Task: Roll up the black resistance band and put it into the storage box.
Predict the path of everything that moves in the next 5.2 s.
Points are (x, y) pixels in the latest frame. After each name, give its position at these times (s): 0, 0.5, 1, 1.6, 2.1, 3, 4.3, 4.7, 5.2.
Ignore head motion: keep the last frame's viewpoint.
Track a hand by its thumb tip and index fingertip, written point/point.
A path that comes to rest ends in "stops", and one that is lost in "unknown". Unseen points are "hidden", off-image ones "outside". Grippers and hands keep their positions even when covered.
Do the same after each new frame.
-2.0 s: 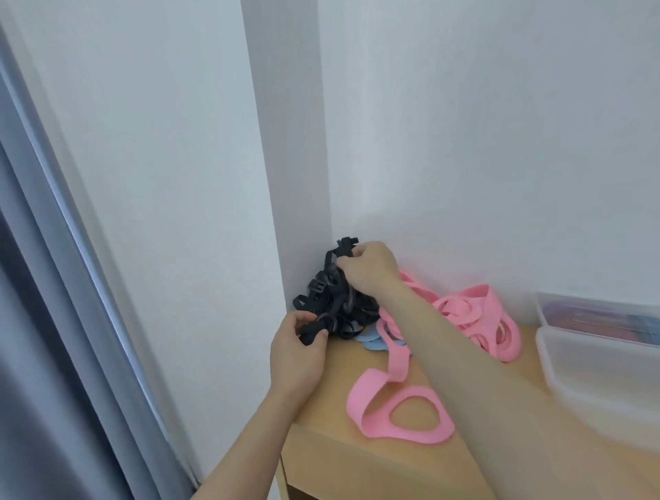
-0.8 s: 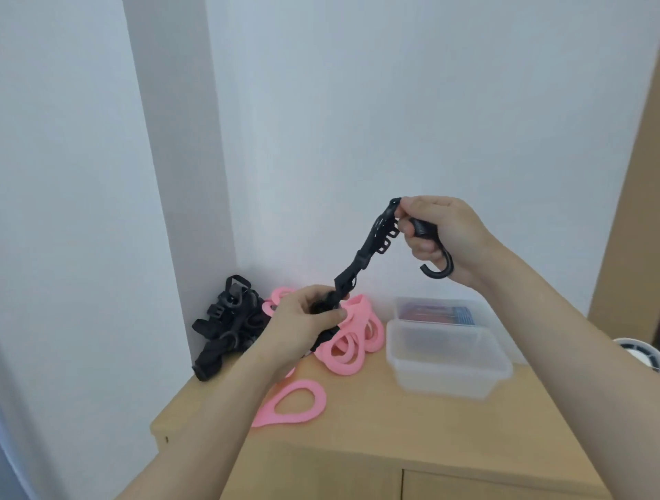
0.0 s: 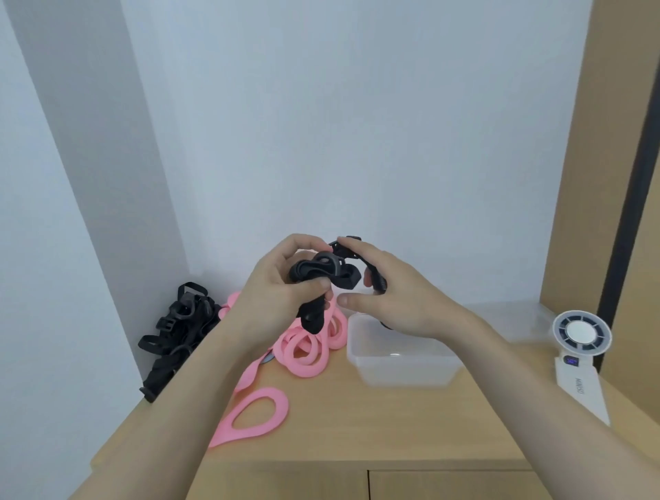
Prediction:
black resistance band with hooks (smaller): (332, 270) (324, 273) (325, 256) (317, 273) (324, 265) (322, 330) (316, 351) (324, 412) (359, 483)
left hand: (320, 283)/(326, 256) (305, 274)/(327, 252) (273, 255)/(293, 247) (275, 276)/(278, 266) (290, 283)/(295, 272) (285, 335)/(294, 334) (270, 360)/(280, 356) (300, 389)/(297, 393) (326, 470)/(328, 468)
right hand: (337, 294)/(337, 237) (319, 299)/(311, 244) (348, 264)/(342, 252) (318, 281)/(322, 284) (322, 263)/(319, 279) (333, 311)/(333, 303) (345, 345)/(336, 381) (331, 482)/(316, 465) outside/(356, 480)

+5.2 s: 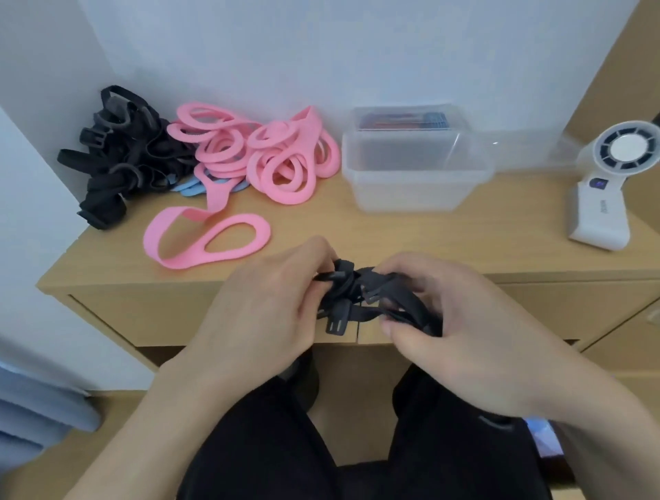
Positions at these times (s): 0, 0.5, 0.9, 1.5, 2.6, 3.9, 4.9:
black resistance band with hooks (smaller): (361, 295) (383, 328) (341, 263) (363, 279) (381, 306) (397, 144) (381, 162)
left hand: (321, 285)/(324, 282) (355, 315)/(339, 314) (321, 266)/(307, 276) (327, 289)/(309, 300) (349, 304)/(332, 311) (383, 154)/(382, 108) (382, 172)/(376, 120)
right hand: (377, 319)/(360, 290) (396, 297)/(386, 331) (378, 300)/(359, 320) (406, 303)/(414, 282) (363, 354)/(363, 232) (378, 137)/(394, 149) (407, 159)/(400, 154)

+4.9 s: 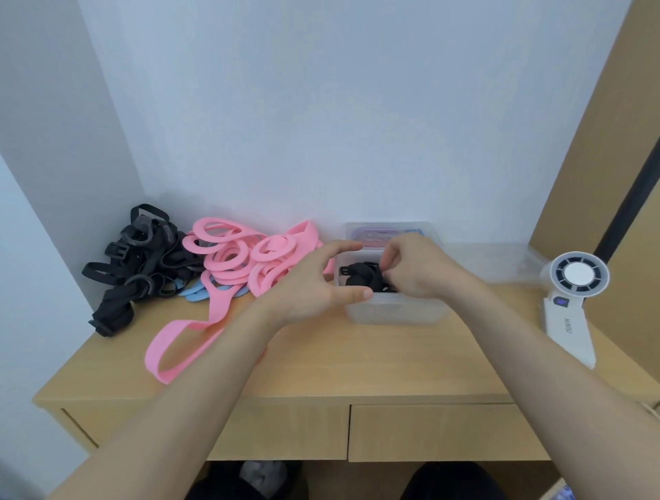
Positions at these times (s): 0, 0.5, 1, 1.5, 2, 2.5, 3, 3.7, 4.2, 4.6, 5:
black resistance band with hooks (larger): (124, 299) (124, 299) (123, 299) (121, 299) (138, 232) (181, 166) (222, 68) (302, 77) (360, 99) (451, 212) (478, 247)
left hand: (367, 290)/(362, 244) (354, 289)/(343, 241) (144, 295)/(155, 283) (57, 316)/(58, 304) (74, 312)/(77, 300) (150, 306)/(133, 274) (196, 196)/(195, 201) (244, 29)/(258, 26) (317, 67)/(357, 53) (353, 210)/(377, 220) (331, 293)/(345, 283)
right hand: (390, 274)/(384, 270) (401, 246)/(393, 249) (236, 260)/(220, 266) (155, 298)/(107, 282) (134, 242)/(128, 237) (183, 134)/(179, 142) outside outside/(347, 2) (361, 76)/(378, 92) (470, 180)/(497, 207) (514, 223)/(532, 249)

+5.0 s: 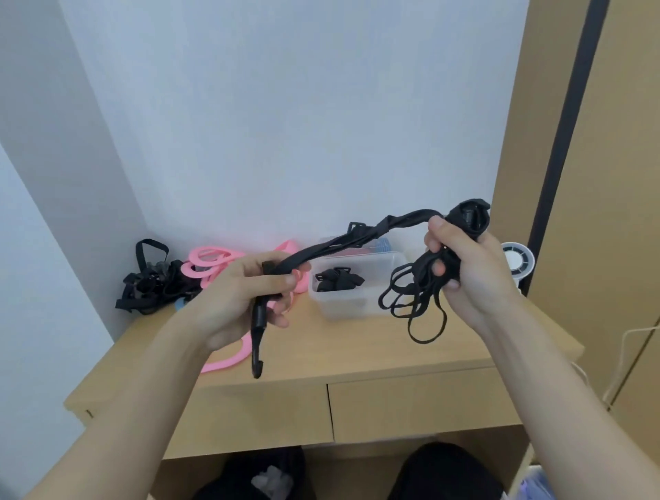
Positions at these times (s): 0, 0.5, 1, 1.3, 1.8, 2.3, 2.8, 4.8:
black resistance band with hooks (larger): (402, 242) (381, 299) (400, 316) (401, 328) (405, 342) (362, 367) (361, 367) (343, 385)
left hand: (296, 288)/(307, 280) (313, 262)/(324, 256) (338, 289)/(378, 276) (379, 295)/(401, 270) (351, 317)/(355, 310) (324, 304)/(332, 286) (303, 320)/(292, 281) (299, 357)/(289, 347)
right hand: (428, 222)/(440, 240) (384, 303)/(376, 300) (418, 270)/(406, 257) (387, 284)/(380, 280) (381, 310)/(379, 287) (344, 344)/(346, 361) (333, 344)/(345, 363) (338, 370)/(327, 333)

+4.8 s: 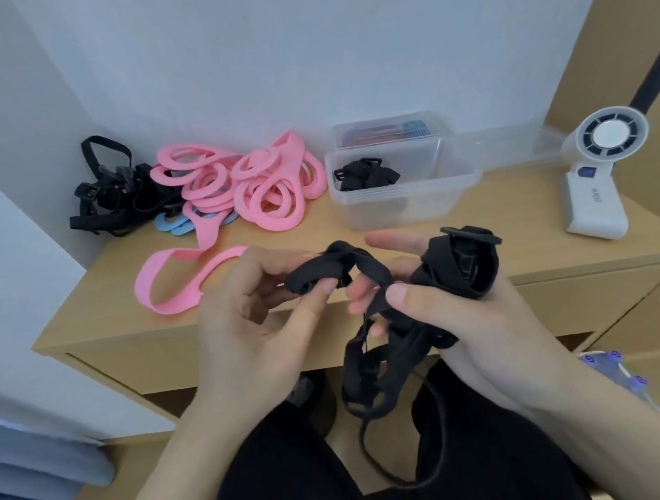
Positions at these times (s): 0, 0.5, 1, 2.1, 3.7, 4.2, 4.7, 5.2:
black resistance band with hooks (larger): (404, 314) (369, 314) (327, 284) (351, 310) (431, 275) (307, 327) (345, 306) (380, 300)
right hand: (395, 296)/(370, 244) (313, 350)/(326, 268) (353, 394)/(306, 304) (354, 382)/(348, 354) (475, 238)/(468, 237) (375, 409)/(319, 388) (405, 305)/(392, 277) (422, 280)/(400, 256)

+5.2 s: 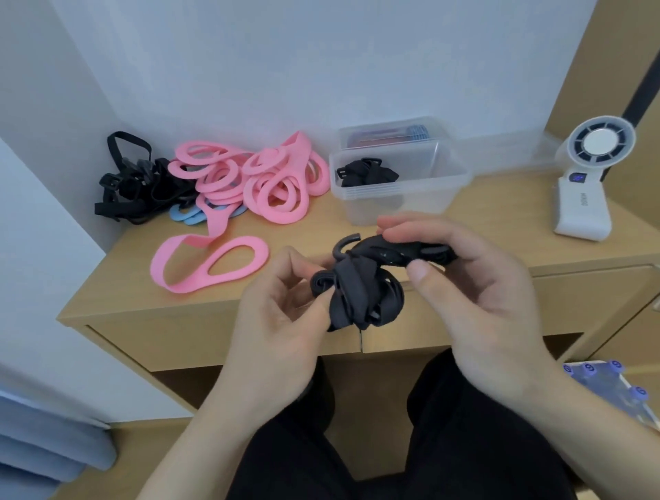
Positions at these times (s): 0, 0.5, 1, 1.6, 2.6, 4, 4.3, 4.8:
black resistance band with hooks (larger): (369, 282) (353, 274) (365, 280) (434, 213) (422, 157) (422, 160) (419, 170) (417, 170)
left hand: (345, 291)/(327, 298) (330, 275)/(299, 282) (341, 283)/(334, 281) (385, 219)/(394, 194) (380, 155)/(393, 150) (367, 170)/(403, 166) (370, 171)/(404, 175) (397, 182)/(400, 172)
right hand: (407, 266)/(389, 243) (394, 300)/(382, 240) (377, 295)/(366, 228) (402, 253)/(432, 167) (442, 168)/(402, 145) (391, 166)/(406, 164) (435, 151)/(417, 164) (431, 158)/(412, 150)

